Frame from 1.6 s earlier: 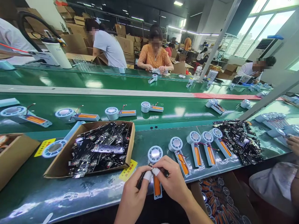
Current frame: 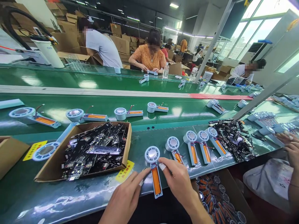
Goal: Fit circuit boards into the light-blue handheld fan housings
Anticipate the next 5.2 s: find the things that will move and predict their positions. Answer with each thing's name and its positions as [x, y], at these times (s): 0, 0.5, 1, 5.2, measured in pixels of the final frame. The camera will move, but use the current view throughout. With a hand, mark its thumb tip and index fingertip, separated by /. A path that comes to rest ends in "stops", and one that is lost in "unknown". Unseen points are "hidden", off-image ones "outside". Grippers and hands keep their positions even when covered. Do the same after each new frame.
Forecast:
light-blue fan housing: [157, 108] [157, 108] [157, 108] [218, 137]
light-blue fan housing: [127, 113] [127, 113] [127, 113] [206, 132]
left hand: [136, 182]/[151, 169] [135, 179]/[144, 164] [141, 181]/[145, 170] unknown
right hand: [162, 166]/[155, 162] [150, 168]/[148, 167] [153, 169]/[149, 173] [204, 135]/[211, 130]

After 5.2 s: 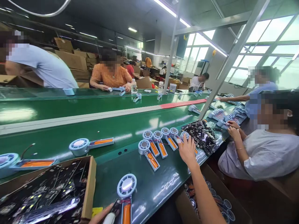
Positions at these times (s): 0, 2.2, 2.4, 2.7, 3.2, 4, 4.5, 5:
light-blue fan housing: hidden [128, 198] [127, 200] [126, 202] [126, 204] [126, 202] [122, 208] [121, 209]
black circuit board: hidden [109, 212] [107, 216] [106, 217] [105, 218] outside outside [144, 217]
light-blue fan housing: [187, 139] [180, 134] stops
light-blue fan housing: [178, 138] [173, 133] stops
light-blue fan housing: [90, 145] [90, 132] [119, 126] [187, 151] [188, 155] stops
light-blue fan housing: [22, 164] [76, 140] [110, 134] [179, 157] [181, 160] stops
right hand: [178, 140]/[183, 134] [81, 147]/[89, 143] [119, 145]/[124, 143] [181, 165]/[181, 166] [171, 173]/[168, 169] outside/[123, 194] outside/[121, 204] [137, 220]/[133, 201]

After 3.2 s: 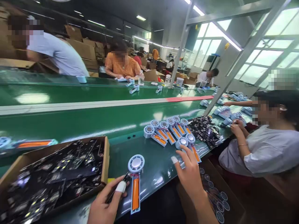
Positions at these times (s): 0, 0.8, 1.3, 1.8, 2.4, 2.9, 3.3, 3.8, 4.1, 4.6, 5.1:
light-blue fan housing: [136, 179] [136, 177] [134, 181] [133, 181] [130, 174] [136, 180] [138, 177] [137, 172] stops
black circuit board: [119, 186] [132, 201] [143, 198] [153, 189] [143, 185] [143, 186] [146, 186] [143, 181] [141, 187] [144, 182] [145, 182]
left hand: [123, 184]/[123, 179] [121, 192]/[129, 182] [138, 186]/[136, 179] [135, 179]/[131, 175] [133, 176]/[123, 172] [131, 183]/[132, 174] [140, 177]/[134, 174] [141, 176]/[133, 171] [136, 174]/[132, 171] [137, 177]/[128, 171] [137, 172]/[128, 170]
right hand: [176, 158]/[173, 155] [130, 198]/[134, 170] [138, 195]/[133, 176] [146, 190]/[143, 176] [148, 186]/[149, 187] [141, 180]/[146, 195] [142, 191]/[141, 186] [145, 195]/[141, 171] [142, 205]/[138, 171] [151, 196]/[145, 173] [153, 198]/[150, 177]

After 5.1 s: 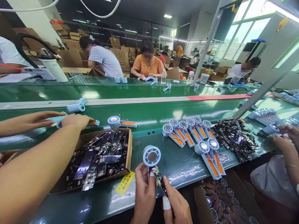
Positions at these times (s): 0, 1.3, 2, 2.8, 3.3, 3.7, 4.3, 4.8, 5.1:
light-blue fan housing: [152, 168] [150, 168] [151, 167] [151, 164] [153, 166] [153, 167] [152, 158] [149, 160] [146, 161]
black circuit board: [160, 181] [156, 179] [153, 184] [155, 175] [155, 174] [156, 176] [150, 165] [147, 167] [145, 169]
light-blue fan housing: [121, 123] [121, 123] [121, 123] [121, 123] [121, 123] [121, 123] [141, 116] [130, 115] [150, 118]
light-blue fan housing: [86, 123] [86, 123] [86, 123] [86, 123] [86, 123] [86, 123] [86, 123] [109, 118] [128, 120]
left hand: [153, 169]/[146, 164] [147, 169]/[146, 165] [148, 167]/[147, 163] [151, 163]/[150, 159] [149, 171]/[150, 166] [143, 178]/[146, 172] [147, 179]/[149, 167] [146, 179]/[147, 168] [146, 180]/[145, 170]
right hand: [166, 201]/[165, 178] [160, 196]/[162, 174] [155, 198]/[154, 172] [154, 194]/[155, 166] [159, 193]/[153, 175] [165, 136]/[163, 135] [139, 124]/[141, 121] [125, 124]/[129, 120] [145, 128]/[152, 132]

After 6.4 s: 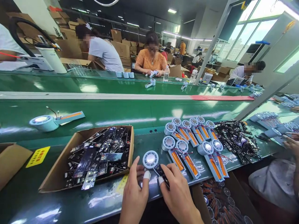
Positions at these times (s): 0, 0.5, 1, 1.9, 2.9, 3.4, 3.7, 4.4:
light-blue fan housing: [156, 168] [156, 167] [156, 166] [158, 168] [161, 171] [161, 171] [159, 169] [156, 164]
black circuit board: [161, 175] [163, 175] [163, 173] [164, 176] [172, 178] [171, 179] [162, 175] hidden
left hand: [145, 172]/[139, 158] [147, 171]/[146, 156] [148, 170]/[147, 156] [150, 172]/[156, 160] [150, 178]/[161, 170] [148, 179]/[161, 168] [149, 175]/[153, 162] [150, 168]/[154, 157]
right hand: [165, 180]/[159, 166] [165, 170]/[158, 166] [164, 169]/[159, 165] [167, 172]/[161, 166] [170, 175]/[165, 169] [171, 176]/[165, 169] [167, 177]/[161, 169] [167, 181]/[159, 163]

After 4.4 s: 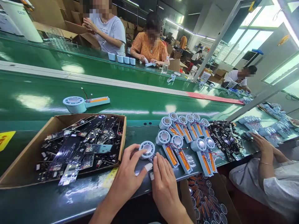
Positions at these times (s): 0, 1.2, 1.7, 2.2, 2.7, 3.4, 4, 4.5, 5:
light-blue fan housing: [150, 158] [140, 159] [140, 157] [147, 153] stops
black circuit board: hidden [146, 167] [141, 164] [127, 159] stops
light-blue fan housing: [167, 147] [167, 147] [167, 147] [166, 146] [162, 162] [160, 165] [161, 170] stops
black circuit board: hidden hidden hidden [113, 153] [151, 179] [145, 162] [138, 178] [148, 170] [149, 170]
left hand: [142, 162]/[148, 151] [124, 163]/[132, 152] [113, 137]/[120, 137] [128, 146]/[125, 145] [153, 172]/[154, 172] [156, 159]/[155, 161] [146, 176]/[147, 175] [155, 169]/[156, 171] [158, 168]/[157, 171]
right hand: [159, 176]/[153, 157] [163, 175]/[157, 163] [150, 187]/[143, 165] [174, 148]/[171, 144] [166, 156]/[163, 164] [171, 167]/[167, 170] [162, 173]/[162, 179] [164, 172]/[159, 172] [163, 173]/[156, 171]

